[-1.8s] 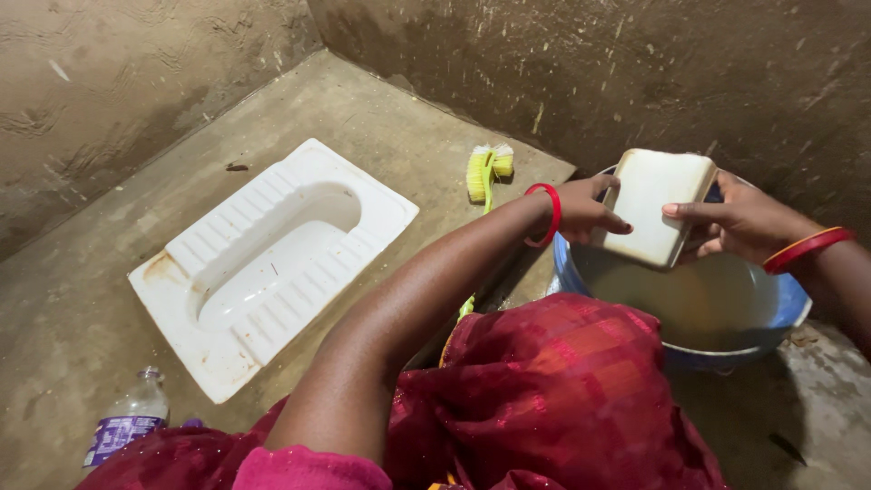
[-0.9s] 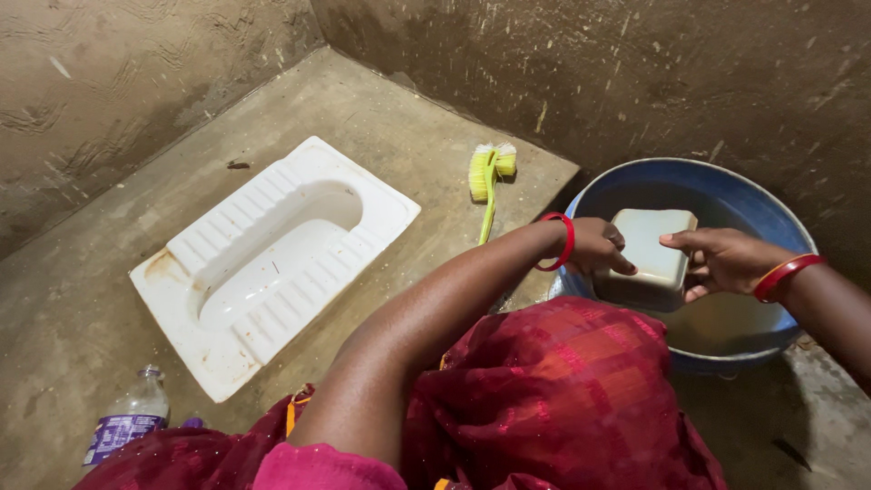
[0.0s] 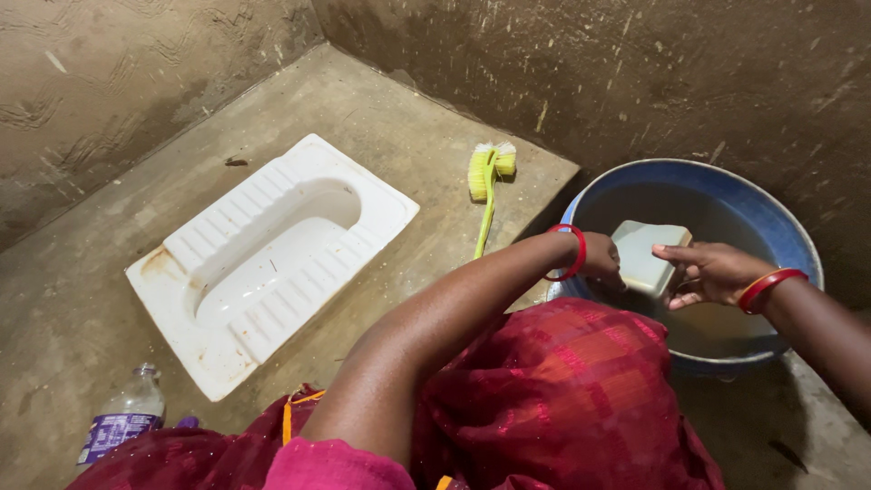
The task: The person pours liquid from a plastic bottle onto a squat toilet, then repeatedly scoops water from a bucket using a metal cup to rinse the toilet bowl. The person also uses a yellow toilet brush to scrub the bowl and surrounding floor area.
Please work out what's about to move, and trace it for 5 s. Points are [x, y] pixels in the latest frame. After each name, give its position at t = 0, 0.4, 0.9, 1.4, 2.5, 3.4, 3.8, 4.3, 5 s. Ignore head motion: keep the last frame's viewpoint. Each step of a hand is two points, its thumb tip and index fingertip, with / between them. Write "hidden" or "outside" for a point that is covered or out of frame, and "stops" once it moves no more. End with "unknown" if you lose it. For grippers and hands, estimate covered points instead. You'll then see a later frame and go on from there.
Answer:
rectangular off-white plastic scoop container: [646, 257] [642, 254] [650, 231] [655, 216] [532, 137] [391, 133] [335, 138] [277, 150] [218, 192]
left hand: [623, 290]/[605, 285] [621, 292]/[609, 283] [625, 277]/[606, 232] [626, 257]/[601, 213] [516, 189]/[504, 156] [385, 184]/[367, 157] [339, 186]/[310, 161] [285, 190]/[256, 171] [216, 224]/[199, 203]
right hand: [660, 249]/[658, 265] [645, 268]/[656, 258] [655, 267]/[685, 254] [671, 245]/[715, 231] [550, 155]/[575, 135] [404, 147]/[416, 123] [343, 149]/[358, 126] [281, 163]/[299, 139] [224, 204]/[241, 177]

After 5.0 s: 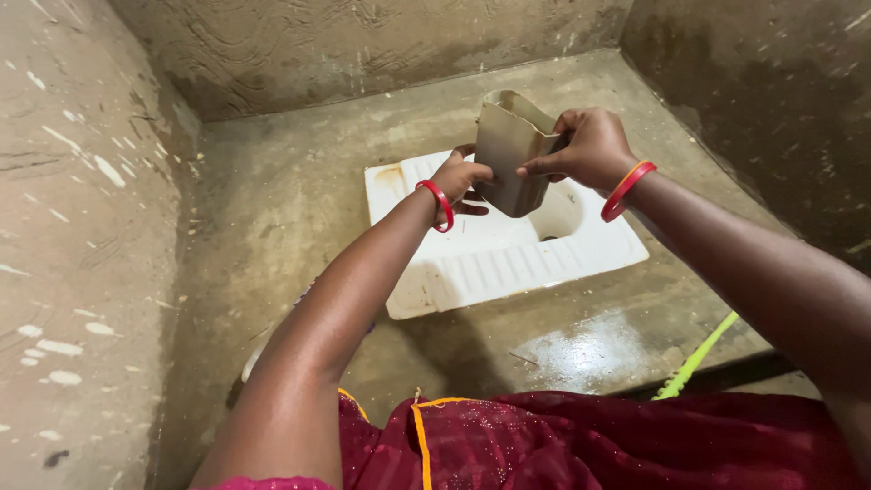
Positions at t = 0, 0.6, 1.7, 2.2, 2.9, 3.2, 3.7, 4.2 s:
rectangular off-white plastic scoop container: [514, 152] [471, 158] [417, 126] [401, 142] [386, 131] [392, 129] [413, 128] [444, 126]
left hand: [494, 178]/[479, 149] [459, 172]/[460, 147] [406, 131]/[414, 130] [393, 142]/[407, 148] [379, 131]/[393, 139] [384, 128]/[395, 134] [404, 123]/[407, 128] [434, 117]/[426, 123]
right hand: [524, 169]/[549, 151] [487, 172]/[509, 148] [410, 128]/[431, 84] [399, 151]/[418, 115] [384, 138]/[404, 111] [390, 136]/[406, 105] [416, 137]/[433, 109] [444, 136]/[463, 115]

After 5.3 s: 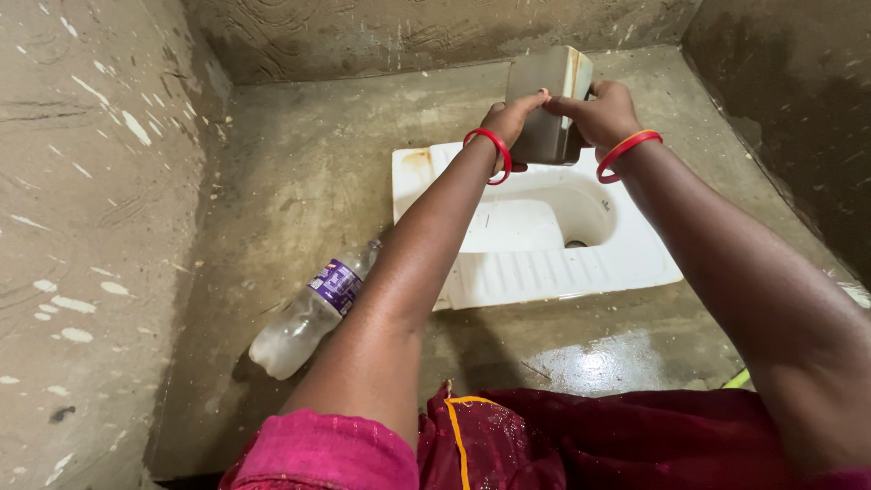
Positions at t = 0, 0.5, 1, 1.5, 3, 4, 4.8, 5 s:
rectangular off-white plastic scoop container: [548, 103] [572, 118] [601, 113] [613, 104] [647, 108] [674, 113] [727, 129] [729, 126]
left hand: [547, 90]/[542, 107] [573, 105]/[558, 116] [603, 99]/[586, 114] [611, 97]/[585, 104] [646, 101]/[631, 105] [666, 112]/[640, 105] [724, 129]/[706, 134] [728, 129]/[703, 128]
right hand: [549, 103]/[565, 104] [573, 115]/[592, 120] [604, 103]/[618, 114] [615, 96]/[630, 104] [659, 89]/[665, 104] [681, 113]/[686, 109] [732, 124]/[736, 129] [735, 123]/[741, 125]

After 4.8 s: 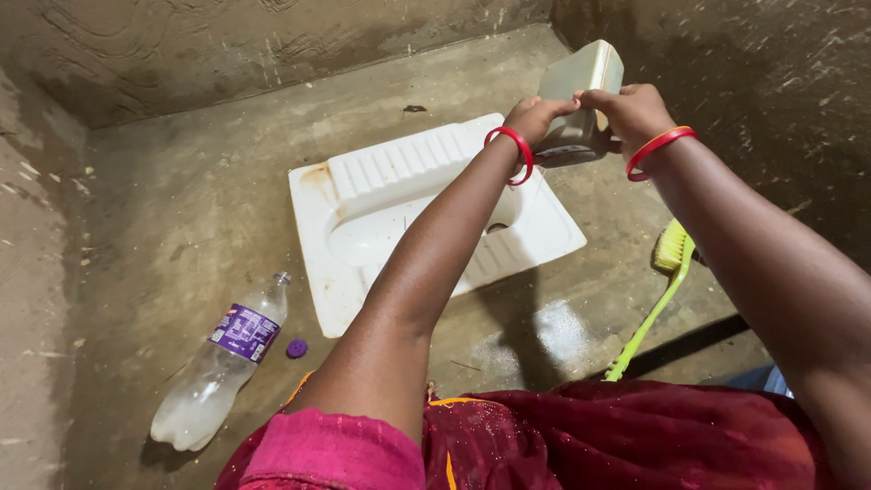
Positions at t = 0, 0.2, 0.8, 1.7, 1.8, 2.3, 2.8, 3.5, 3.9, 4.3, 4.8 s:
rectangular off-white plastic scoop container: [578, 102] [580, 99] [585, 107] [617, 179] [614, 189] [664, 44] [631, 109] [612, 107] [604, 104] [598, 104] [592, 100]
left hand: [576, 103]/[566, 109] [578, 102]/[562, 103] [577, 113]/[549, 101] [603, 185]/[579, 168] [604, 195]/[584, 183] [645, 87]/[634, 71] [620, 130]/[607, 127] [604, 132]/[585, 123] [596, 132]/[577, 120] [590, 132]/[570, 120] [584, 130]/[563, 116]
right hand: [580, 97]/[586, 101] [581, 96]/[589, 97] [584, 118]/[588, 107] [615, 196]/[630, 175] [618, 197]/[625, 186] [687, 41]/[684, 59] [653, 99]/[649, 115] [627, 107]/[631, 118] [618, 106]/[621, 116] [610, 106]/[615, 117] [603, 103]/[606, 113]

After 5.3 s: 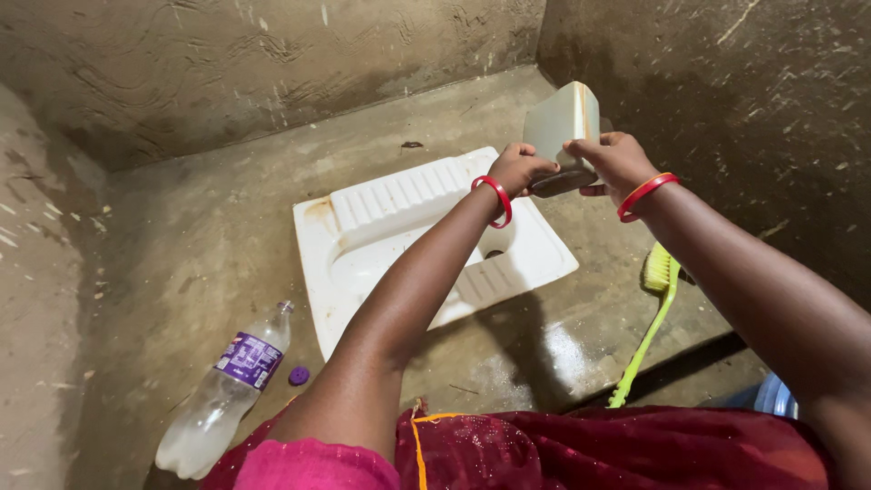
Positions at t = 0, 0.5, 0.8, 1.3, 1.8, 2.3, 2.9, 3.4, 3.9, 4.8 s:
rectangular off-white plastic scoop container: [562, 137] [570, 151] [603, 149] [671, 149] [662, 168] [641, 179] [670, 190] [664, 203] [605, 211] [631, 205]
left hand: [554, 166]/[535, 151] [564, 192]/[534, 160] [599, 199]/[564, 162] [661, 202]/[625, 166] [650, 210]/[620, 177] [623, 213]/[615, 196] [652, 228]/[640, 211] [650, 237]/[630, 215] [590, 239]/[571, 219] [613, 239]/[593, 208]
right hand: [570, 146]/[573, 151] [577, 172]/[580, 170] [607, 163]/[607, 162] [677, 165]/[679, 145] [669, 184]/[695, 153] [645, 195]/[678, 161] [674, 196]/[706, 168] [669, 214]/[698, 177] [610, 229]/[626, 187] [645, 226]/[671, 182]

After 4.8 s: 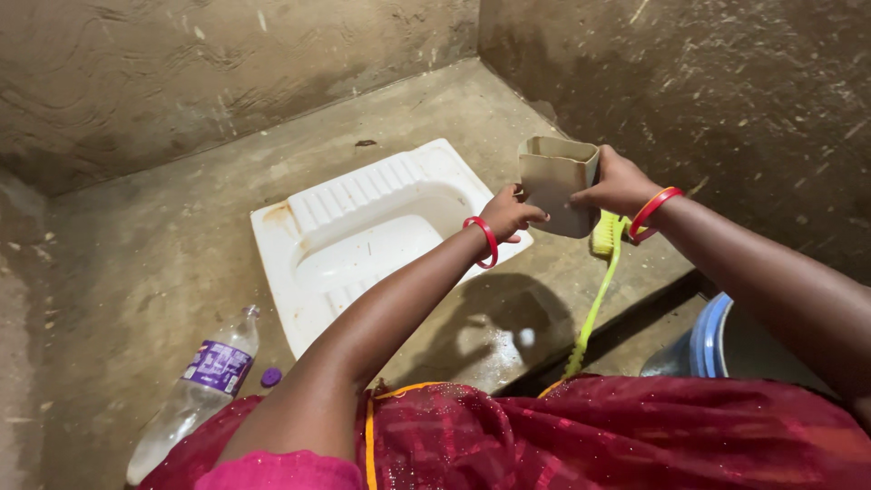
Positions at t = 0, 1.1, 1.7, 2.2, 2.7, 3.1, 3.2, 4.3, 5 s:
rectangular off-white plastic scoop container: [558, 185] [744, 213] [834, 311] [823, 358] [802, 365] [777, 361] [775, 363] [795, 350] [819, 305]
left hand: [546, 218]/[528, 193] [709, 256]/[691, 231] [796, 346]/[790, 347] [793, 379]/[771, 377] [784, 379]/[761, 370] [778, 376]/[755, 363] [780, 376]/[756, 362] [787, 368]/[732, 326] [782, 328]/[748, 258]
right hand: [572, 202]/[590, 161] [762, 215]/[770, 184] [835, 292]/[863, 295] [801, 326]/[817, 350] [778, 337]/[778, 356] [764, 340]/[782, 361] [763, 342]/[782, 363] [818, 373]/[815, 334] [859, 316]/[853, 278]

